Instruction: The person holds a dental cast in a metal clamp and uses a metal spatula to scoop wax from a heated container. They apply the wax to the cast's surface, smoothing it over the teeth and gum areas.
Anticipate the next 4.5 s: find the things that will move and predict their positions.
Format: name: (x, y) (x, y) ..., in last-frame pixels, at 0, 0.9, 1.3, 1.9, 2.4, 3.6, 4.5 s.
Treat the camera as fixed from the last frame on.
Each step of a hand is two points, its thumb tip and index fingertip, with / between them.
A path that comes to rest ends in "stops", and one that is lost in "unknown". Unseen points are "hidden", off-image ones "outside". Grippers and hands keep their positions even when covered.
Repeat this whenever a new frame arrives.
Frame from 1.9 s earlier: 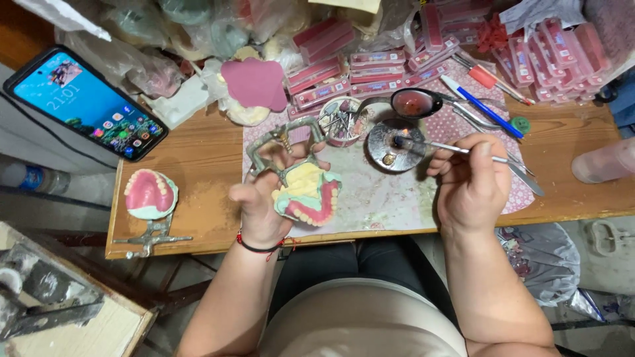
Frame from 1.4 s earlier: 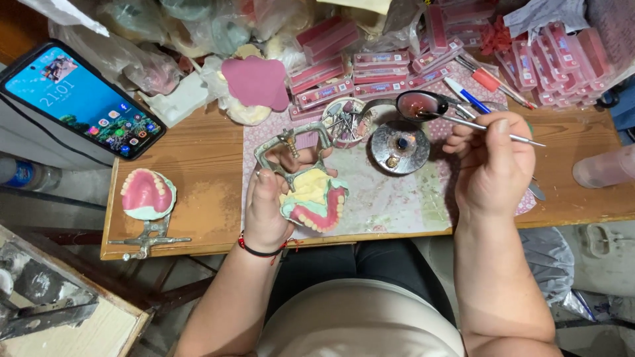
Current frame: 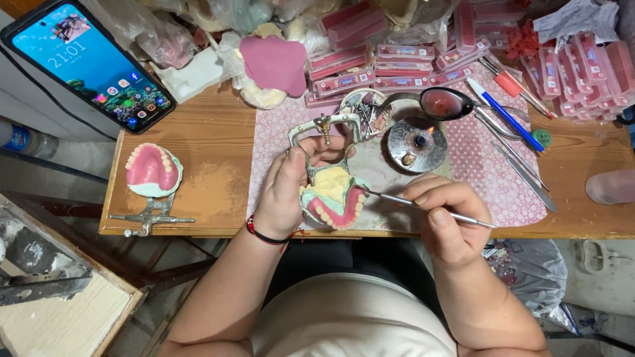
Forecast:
lower denture cast in metal articulator: (330, 184) (328, 182) (325, 180) (320, 173) (316, 163) (361, 180) (356, 186)
metal wax spatula: (429, 207) (424, 212) (423, 211) (449, 214) (506, 154) (425, 167) (470, 191)
left hand: (295, 149)/(339, 143) (287, 147)/(336, 140) (275, 149)/(332, 138) (260, 138)/(326, 125) (255, 135)/(304, 115) (343, 211)/(323, 122) (371, 236)/(319, 147)
right hand: (436, 215)/(422, 205) (440, 221)/(411, 211) (444, 226)/(412, 209) (456, 225)/(429, 202) (516, 151)/(512, 149) (382, 218)/(422, 185) (462, 197)/(452, 173)

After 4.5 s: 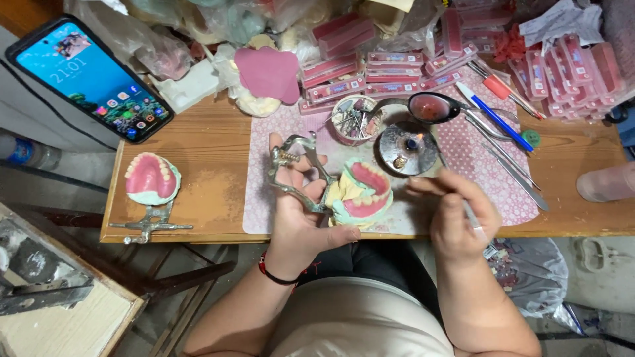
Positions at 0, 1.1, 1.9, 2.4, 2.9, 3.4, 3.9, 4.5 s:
lower denture cast in metal articulator: (345, 188) (354, 179) stops
metal wax spatula: (458, 190) (493, 132) (443, 202) (431, 205) (431, 204) (493, 125) (486, 124) (471, 149)
left hand: (359, 236)/(310, 152) (365, 212)/(322, 149) (358, 217)/(318, 146) (357, 215)/(318, 145) (357, 216)/(317, 145) (355, 213)/(327, 148) (356, 213)/(325, 147) (355, 214)/(315, 149)
right hand: (451, 197)/(441, 173) (507, 130)/(493, 124) (472, 203)/(449, 202) (451, 208)/(434, 204) (450, 203)/(433, 201) (508, 120)/(494, 119) (511, 122)/(494, 119) (495, 147)/(474, 145)

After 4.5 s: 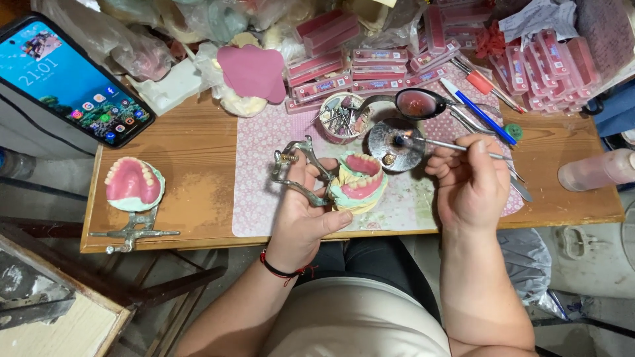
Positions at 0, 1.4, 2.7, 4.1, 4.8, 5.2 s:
metal wax spatula: (458, 148) (417, 202) (462, 153) (460, 162) (415, 223) (423, 225)
left hand: (347, 217)/(304, 151) (351, 219)/(308, 151) (345, 216)/(310, 151) (357, 227)/(306, 157) stops
right hand: (481, 146)/(461, 144) (441, 200)/(422, 198) (487, 152)/(463, 147) (481, 162)/(457, 152) (425, 232)/(403, 222) (443, 235)/(418, 228)

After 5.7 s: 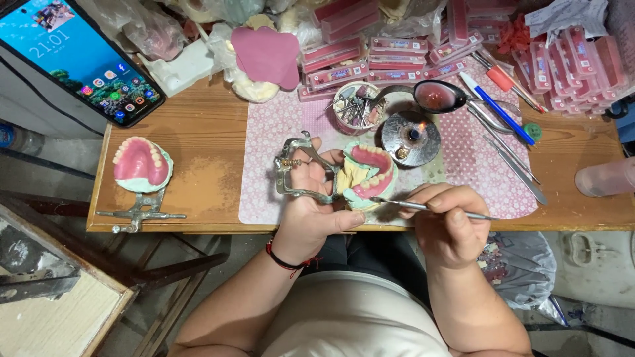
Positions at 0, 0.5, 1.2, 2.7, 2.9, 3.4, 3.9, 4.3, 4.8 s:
metal wax spatula: (435, 209) (474, 153) (471, 154) (510, 163) (493, 129) (490, 127) (477, 162) (435, 203) (431, 202)
left hand: (365, 218)/(319, 142) (364, 219)/(321, 146) (360, 215)/(321, 149) (349, 212)/(321, 145) (347, 208)/(319, 142) (348, 208)/(321, 141) (352, 213)/(322, 144) stops
right hand: (453, 214)/(431, 209) (494, 153)/(472, 147) (492, 154)/(470, 144) (519, 158)/(503, 146) (512, 126)/(494, 122) (516, 123)/(490, 119) (504, 160)/(477, 154) (459, 210)/(437, 202) (457, 207)/(434, 201)

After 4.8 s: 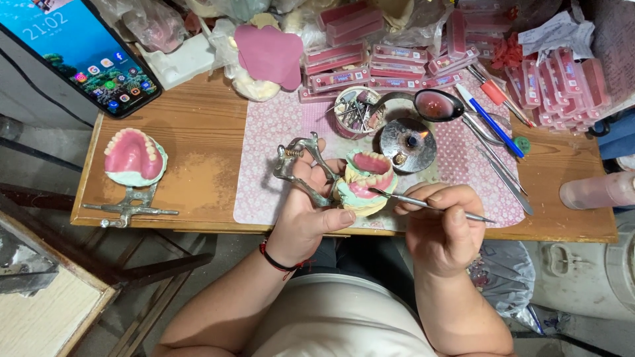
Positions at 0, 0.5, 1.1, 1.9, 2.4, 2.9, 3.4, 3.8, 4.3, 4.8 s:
lower denture cast in metal articulator: (353, 178) (352, 178) (353, 179) (355, 183) (355, 182) (350, 180) (352, 185) (344, 190) (357, 191) (359, 191)
metal wax spatula: (431, 206) (440, 196) (440, 191) (426, 202) (442, 198) (486, 167) (494, 181) (411, 195) (427, 193) (426, 191)
left hand: (355, 215)/(329, 147) (352, 215)/(325, 144) (351, 216)/(328, 146) (353, 220)/(331, 144) (353, 218)/(331, 144) (346, 212)/(329, 140) (333, 203)/(333, 141) (309, 198)/(326, 148) (353, 241)/(334, 142) (357, 232)/(343, 175)
right hand: (456, 212)/(434, 205) (467, 198)/(444, 195) (469, 191)/(447, 187) (449, 205)/(426, 201) (469, 199)/(446, 195) (502, 168)/(484, 158) (492, 176)/(469, 164) (361, 230)/(404, 204) (358, 234)/(414, 215) (360, 231)/(412, 210)

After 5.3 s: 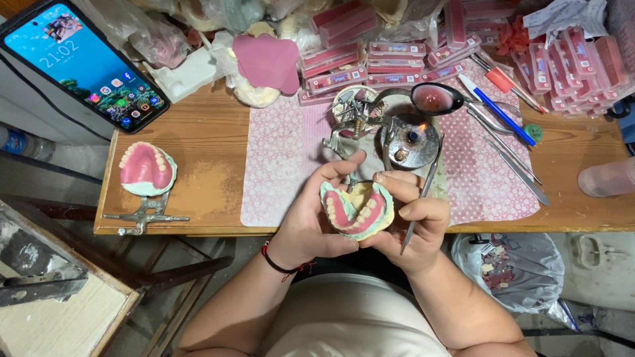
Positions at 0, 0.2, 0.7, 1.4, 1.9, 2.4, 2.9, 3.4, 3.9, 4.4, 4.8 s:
lower denture cast in metal articulator: (357, 196) (356, 193) (351, 189) (342, 186) (338, 180) stops
metal wax spatula: (422, 196) (420, 188) (412, 182) (402, 186) (460, 164) (459, 161) (462, 162) (465, 160) (466, 161) (467, 161) (463, 167)
left hand: (354, 249)/(348, 169) (357, 238)/(350, 179) (358, 230)/(343, 173) (350, 229)/(325, 165) (338, 220)/(317, 155) (341, 219)/(318, 150) stops
right hand: (360, 239)/(405, 217) (361, 233)/(405, 208) (360, 228)/(401, 202) (352, 252)/(391, 192) (466, 163)/(463, 140) (472, 159)/(456, 150) (476, 159)/(461, 152) (484, 159)/(466, 153) (485, 158)/(468, 154) (483, 159)/(469, 155) (490, 168)/(468, 161)

